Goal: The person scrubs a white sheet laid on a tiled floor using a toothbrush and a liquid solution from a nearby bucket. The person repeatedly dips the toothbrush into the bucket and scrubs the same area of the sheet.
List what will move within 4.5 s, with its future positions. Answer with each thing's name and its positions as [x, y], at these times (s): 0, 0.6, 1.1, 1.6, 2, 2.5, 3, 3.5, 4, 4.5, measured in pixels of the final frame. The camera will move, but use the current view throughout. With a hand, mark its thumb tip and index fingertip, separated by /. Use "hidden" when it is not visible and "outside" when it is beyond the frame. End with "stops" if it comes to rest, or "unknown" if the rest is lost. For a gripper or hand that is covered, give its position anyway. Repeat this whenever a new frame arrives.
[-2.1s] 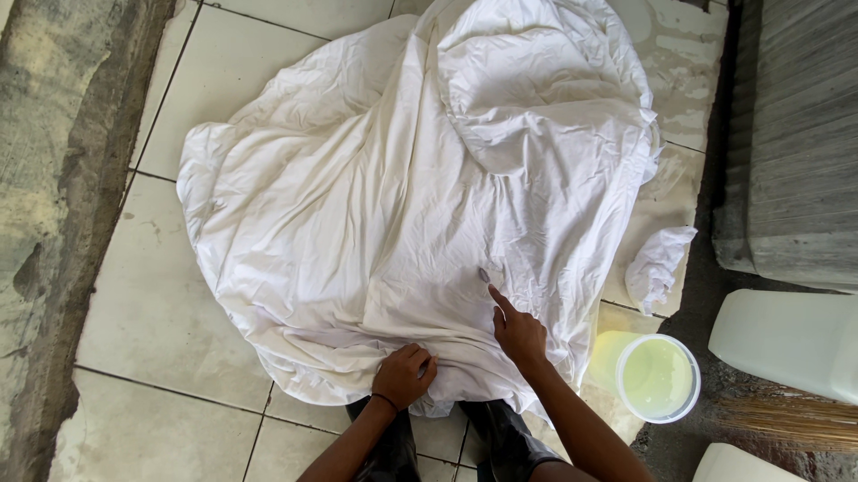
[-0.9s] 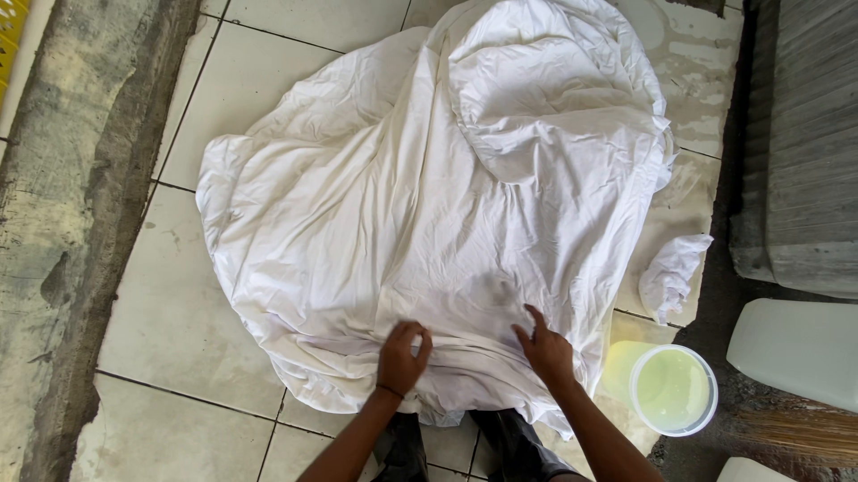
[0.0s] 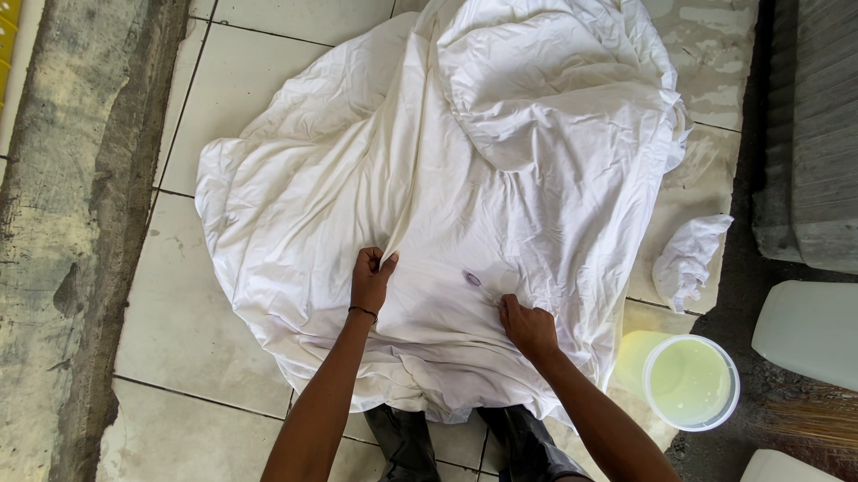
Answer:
purple-headed toothbrush: [491, 291] [477, 298] [505, 316] [529, 296] [484, 330] [482, 340] [485, 356] [515, 323] [508, 309] [550, 315]
left hand: [395, 253]/[384, 257] [376, 250]/[371, 253] [398, 252]/[391, 257] [421, 273]/[404, 267] [415, 268]/[400, 282] [404, 265]/[397, 277] [402, 264]/[385, 280] [385, 260]/[382, 283] [395, 257]/[389, 273] [409, 267]/[394, 273]
right hand: [501, 310]/[508, 306] [492, 314]/[496, 311] [521, 330]/[521, 329] [528, 319]/[531, 316] [482, 354]/[488, 329] [493, 359]/[497, 350] [491, 377]/[495, 355] [506, 348]/[527, 339] [512, 332]/[521, 333] [552, 342]/[556, 345]

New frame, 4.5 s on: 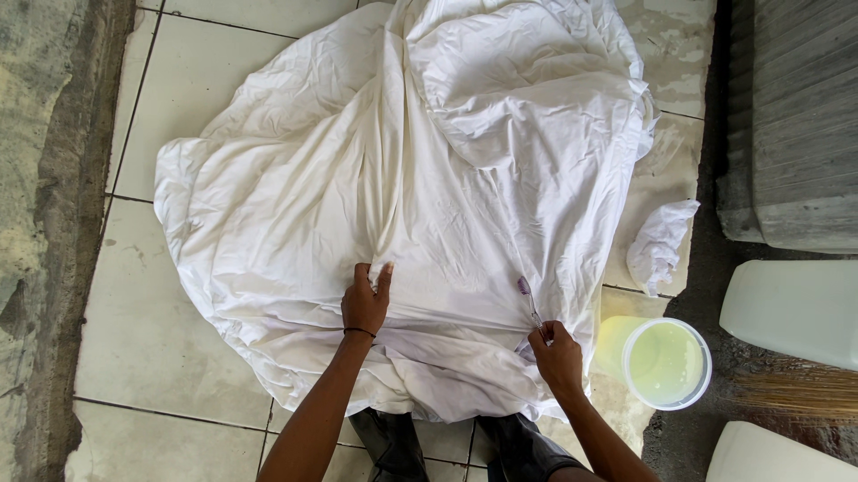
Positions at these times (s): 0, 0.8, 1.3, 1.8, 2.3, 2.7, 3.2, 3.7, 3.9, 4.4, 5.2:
purple-headed toothbrush: [532, 307] [549, 308] [557, 308] [558, 306] [562, 305] [577, 310] [582, 309] [577, 303] [576, 304] [582, 309] [580, 311]
left hand: [389, 266]/[374, 273] [376, 271]/[368, 286] [373, 274]/[370, 280] [374, 275]/[368, 300] [367, 279]/[365, 289] [364, 281]/[366, 289] [400, 284]/[363, 283] [403, 291]/[378, 307] [398, 293]/[382, 308] [397, 299]/[376, 302] [384, 310]/[360, 314]
right hand: [535, 334]/[539, 336] [540, 333]/[533, 337] [544, 339]/[546, 351] [540, 323]/[551, 350] [531, 326]/[550, 315] [552, 326]/[551, 332] [567, 318]/[562, 334] [541, 321]/[568, 329] [542, 321]/[560, 336] [543, 324]/[559, 330] [544, 329]/[566, 335]

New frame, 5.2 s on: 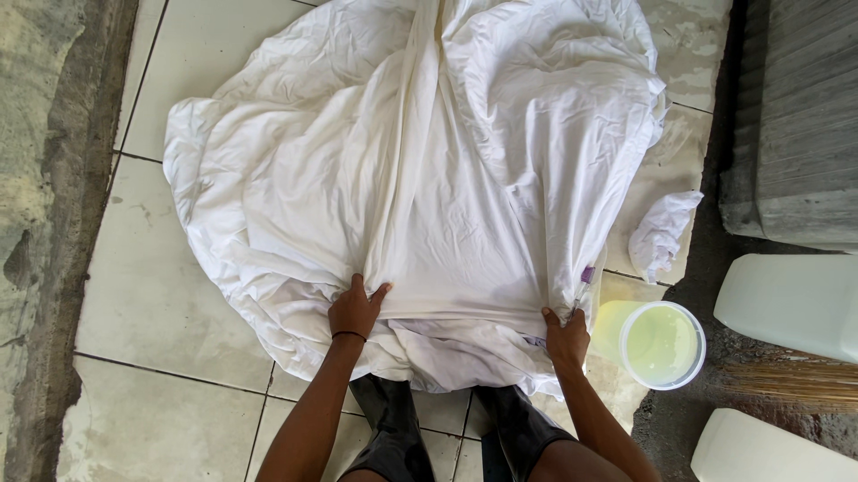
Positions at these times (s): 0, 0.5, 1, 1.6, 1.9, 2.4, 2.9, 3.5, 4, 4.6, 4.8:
purple-headed toothbrush: [579, 293] [582, 291] [577, 290] [493, 254] [533, 238] [508, 256] [540, 305] [653, 357] [499, 281] [480, 268] [474, 280]
left hand: [387, 283]/[362, 286] [380, 276]/[358, 262] [440, 295]/[434, 250] [440, 312]/[424, 250] [440, 314]/[418, 245] [434, 314]/[446, 239] [463, 309]/[460, 257] [523, 337]/[529, 313] [443, 313]/[411, 255] stops
right hand: [543, 310]/[563, 317] [548, 304]/[566, 314] [544, 302]/[565, 312] [498, 268]/[498, 264] [531, 255]/[535, 238] [514, 274]/[513, 247] [538, 332]/[546, 311] [654, 389]/[650, 369] [514, 304]/[503, 284] [497, 285]/[484, 269] [492, 298]/[478, 282]

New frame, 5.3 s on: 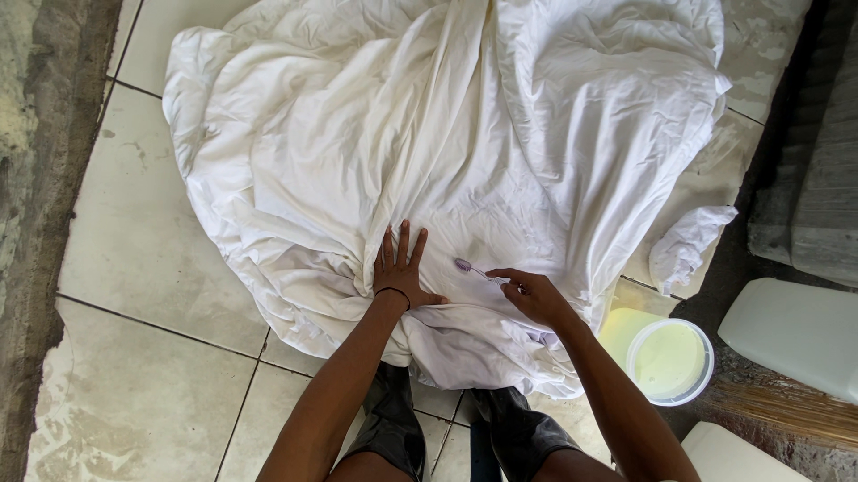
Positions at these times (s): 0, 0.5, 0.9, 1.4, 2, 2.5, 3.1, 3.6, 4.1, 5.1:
purple-headed toothbrush: [484, 274] [487, 269] [489, 282] [489, 265] [491, 260] [492, 256] [484, 231] [495, 286] [478, 298] [652, 360]
right hand: [509, 287]/[494, 275] [511, 284]/[497, 271] [514, 291]/[497, 281] [511, 277]/[495, 266] [509, 276]/[498, 263] [503, 276]/[493, 262] [496, 254]/[489, 237] [488, 313]/[505, 289] [496, 311]/[500, 311] [635, 397]/[650, 373]

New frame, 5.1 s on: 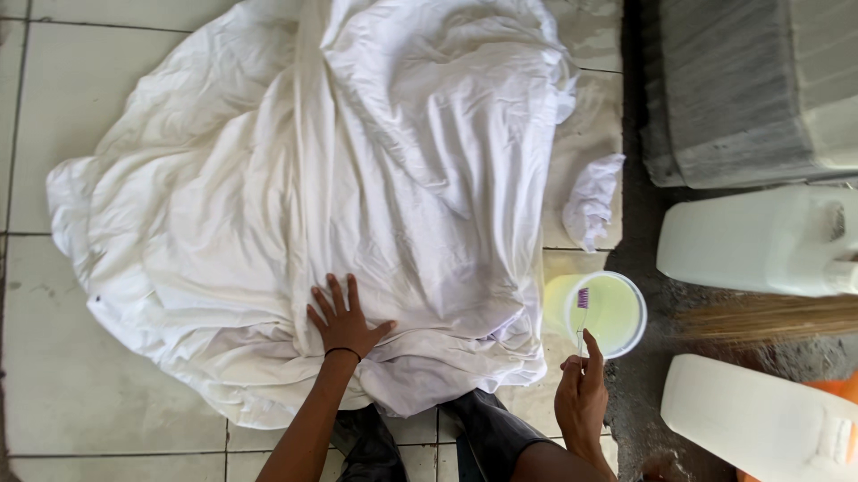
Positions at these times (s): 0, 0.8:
purple-headed toothbrush: [582, 321] [544, 311]
left hand: [395, 324]/[348, 274] [446, 296]/[442, 273]
right hand: [576, 361]/[585, 333] [547, 353]/[552, 320]

